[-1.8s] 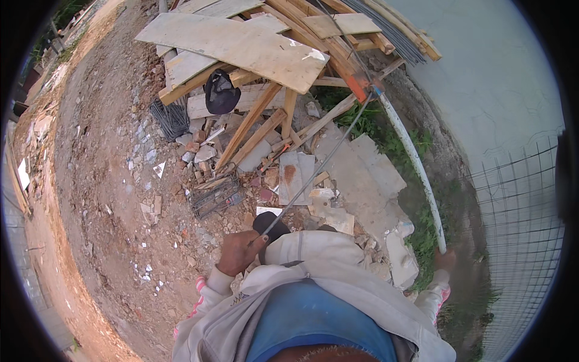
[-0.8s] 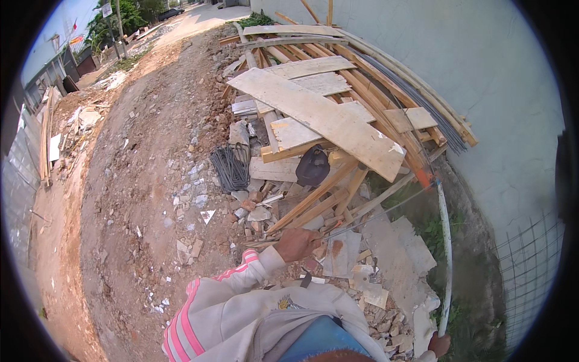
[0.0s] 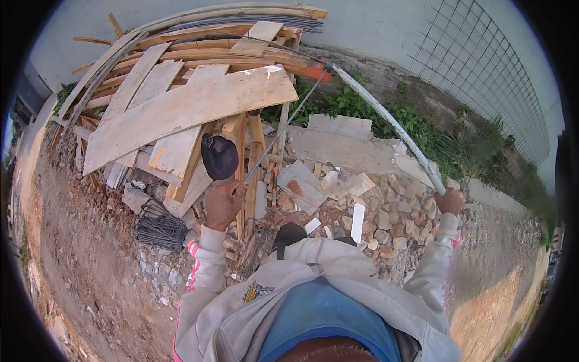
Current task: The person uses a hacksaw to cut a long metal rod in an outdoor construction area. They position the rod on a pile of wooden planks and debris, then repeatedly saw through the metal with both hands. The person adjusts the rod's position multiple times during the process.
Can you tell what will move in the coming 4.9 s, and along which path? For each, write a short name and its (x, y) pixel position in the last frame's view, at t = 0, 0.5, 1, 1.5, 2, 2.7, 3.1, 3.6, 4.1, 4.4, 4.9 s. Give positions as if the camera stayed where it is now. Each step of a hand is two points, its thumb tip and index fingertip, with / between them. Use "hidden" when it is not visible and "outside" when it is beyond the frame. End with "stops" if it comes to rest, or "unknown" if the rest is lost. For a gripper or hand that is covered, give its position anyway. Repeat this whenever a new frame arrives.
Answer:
bent steel rebar rod: (304, 101) (297, 90) (307, 90) (310, 86) (310, 79) outside outside (293, 24) (306, 58) (299, 55) (299, 55)
long white rebar bending tool with blue head: (396, 127) (386, 133) (376, 126) (374, 119) (374, 93) (369, 51) (348, 0) (352, 41) (362, 67) (356, 69) (357, 68)
left hand: (244, 187)/(239, 191) (221, 172)/(214, 179) (236, 186)/(228, 192) (257, 167)/(253, 162) (274, 138)/(269, 138) (254, 91)/(250, 101) (278, 105)/(271, 127) (274, 105)/(270, 117) (260, 131)/(253, 135) (239, 128)/(229, 134) (240, 124)/(228, 127)
right hand: (437, 193)/(444, 192) (424, 212)/(433, 212) (406, 188)/(414, 184) (400, 159)/(407, 154) (388, 144)/(394, 146) (374, 84)/(377, 88) (358, 32)/(358, 29) (372, 70)/(373, 72) (383, 91)/(387, 91) (377, 92)/(382, 94) (377, 93)/(381, 95)

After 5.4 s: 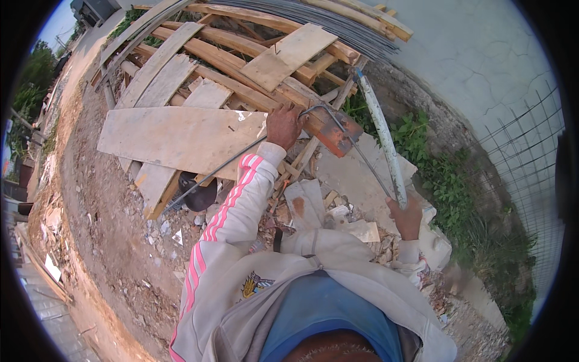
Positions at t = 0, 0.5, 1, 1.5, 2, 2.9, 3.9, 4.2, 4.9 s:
bent steel rebar rod: (317, 106) (321, 106) (321, 105) (322, 105) (323, 107) (333, 104) (338, 117) (329, 124) (321, 135)
long white rebar bending tool with blue head: (387, 147) (423, 163) (410, 165) (411, 146) (414, 149) (425, 172) (391, 232) (390, 232) (389, 252)
left hand: (303, 117)/(298, 109) (299, 118)/(300, 112) (300, 118)/(300, 110) (301, 118)/(301, 111) (301, 118)/(301, 113) (308, 106)/(306, 101) (318, 117)/(311, 99) (281, 246)/(282, 216) (258, 217)/(266, 202)
right hand: (389, 198)/(395, 197) (430, 210)/(436, 207) (439, 186)/(447, 182) (441, 145)/(444, 140) (444, 149)/(446, 143) (439, 194)/(448, 187) (384, 254)/(400, 259) (388, 257)/(391, 261) (381, 257)/(395, 261)

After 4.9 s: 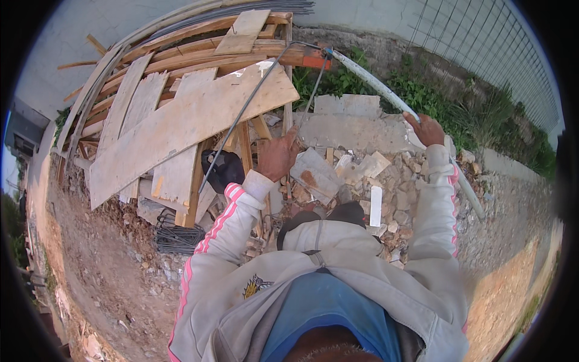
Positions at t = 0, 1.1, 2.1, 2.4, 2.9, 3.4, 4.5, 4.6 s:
bent steel rebar rod: (306, 44) (299, 40) (302, 39) (302, 40) (303, 41) (303, 40) (317, 22) (316, 23)
long white rebar bending tool with blue head: (407, 111) (394, 110) (381, 100) (378, 99) (389, 114) (397, 129) (401, 90) (395, 79)
left hand: (295, 147)/(293, 131) (281, 143)/(280, 131) (288, 141)/(260, 107) (285, 142)/(259, 109) (274, 138)/(261, 112) (268, 143)/(256, 115) (305, 92)/(299, 93) (290, 82)/(293, 89)
right hand: (405, 113)/(417, 120) (398, 122)/(412, 131) (400, 125)/(411, 130) (398, 126)/(409, 130) (395, 125)/(404, 131) (390, 131)/(400, 133) (385, 128)/(390, 133) (381, 122)/(386, 127)

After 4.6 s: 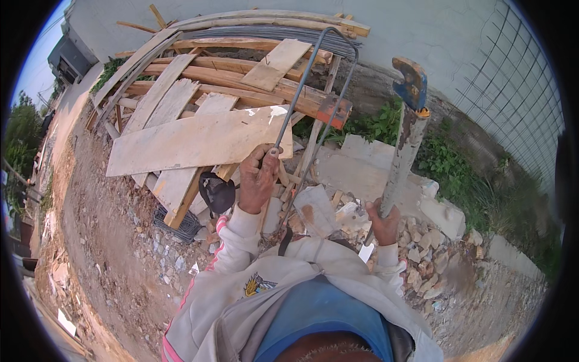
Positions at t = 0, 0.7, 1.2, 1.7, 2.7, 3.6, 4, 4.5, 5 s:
bent steel rebar rod: (324, 91) (300, 108) (310, 107) (305, 104) (293, 104) (295, 118) (296, 115) (298, 121) (299, 121)
long white rebar bending tool with blue head: (401, 163) (376, 127) (380, 111) (362, 109) (341, 91) (390, 111) (403, 135) (399, 124) (396, 120)
left hand: (275, 152)/(280, 156) (281, 135)/(287, 131) (312, 140)/(312, 143) (308, 138)/(303, 139) (274, 77)/(259, 72) (274, 80)/(258, 70) (277, 75)/(264, 65) stops
right hand: (366, 205)/(371, 209) (359, 171)/(361, 169) (383, 148)/(385, 147) (368, 137)/(372, 137) (347, 122)/(353, 123) (403, 140)/(406, 138) (424, 142)/(430, 139) (422, 120)/(421, 112) (415, 112)/(415, 105)

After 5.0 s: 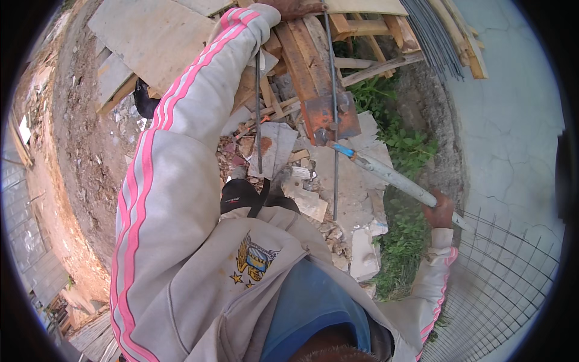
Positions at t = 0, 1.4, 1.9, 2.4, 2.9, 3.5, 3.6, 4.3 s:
bent steel rebar rod: (297, 81) (296, 77) (307, 77) (315, 76) (315, 72) (315, 70) (317, 69) (317, 64)
long white rebar bending tool with blue head: (400, 182) (398, 183) (363, 224) (352, 237) (334, 241) (337, 244) (336, 245) (312, 245)
left hand: (322, 8)/outside (325, 6)/outside (327, 8)/outside (337, 12)/outside (336, 14)/outside stops
right hand: (422, 202)/(430, 197) (421, 203)/(427, 199) (364, 251)/(369, 255) (341, 262)/(347, 268) (318, 267)/(327, 272) (322, 261)/(330, 265) (322, 262)/(330, 267) (290, 262)/(298, 271)

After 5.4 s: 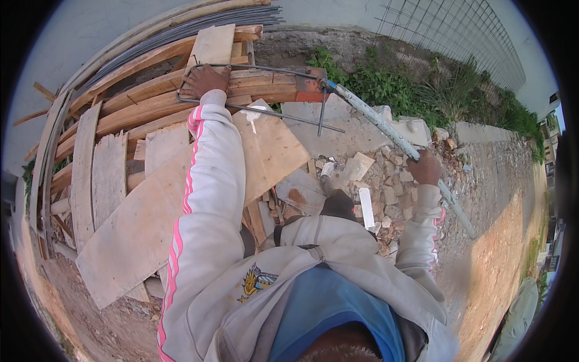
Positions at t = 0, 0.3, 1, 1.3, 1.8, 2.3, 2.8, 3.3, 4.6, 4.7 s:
bent steel rebar rod: (259, 91) (255, 89) (253, 102) (260, 98) (260, 80) (263, 48) (262, 97) (261, 93) (265, 88) (265, 89)
long white rebar bending tool with blue head: (402, 142) (394, 148) (377, 127) (344, 107) (334, 78) (341, 36) (330, 50) (323, 51) (364, 81) (367, 80)
left hand: (228, 69)/(206, 66) (228, 67)/(206, 65) (224, 74)/(206, 66) (240, 78)/(234, 69) (234, 57)/(229, 52) (233, 38)/(227, 32) (227, 131)/(218, 115) (257, 105)/(232, 100) (236, 80)/(227, 88) (237, 78)/(229, 87)
right hand: (411, 160)/(416, 155) (405, 168)/(412, 165) (400, 163)/(403, 155) (352, 135)/(350, 138) (344, 111)/(344, 112) (340, 69)/(340, 71) (332, 80)/(334, 83) (331, 86)/(333, 88) (388, 89)/(391, 85) (390, 86)/(392, 82)

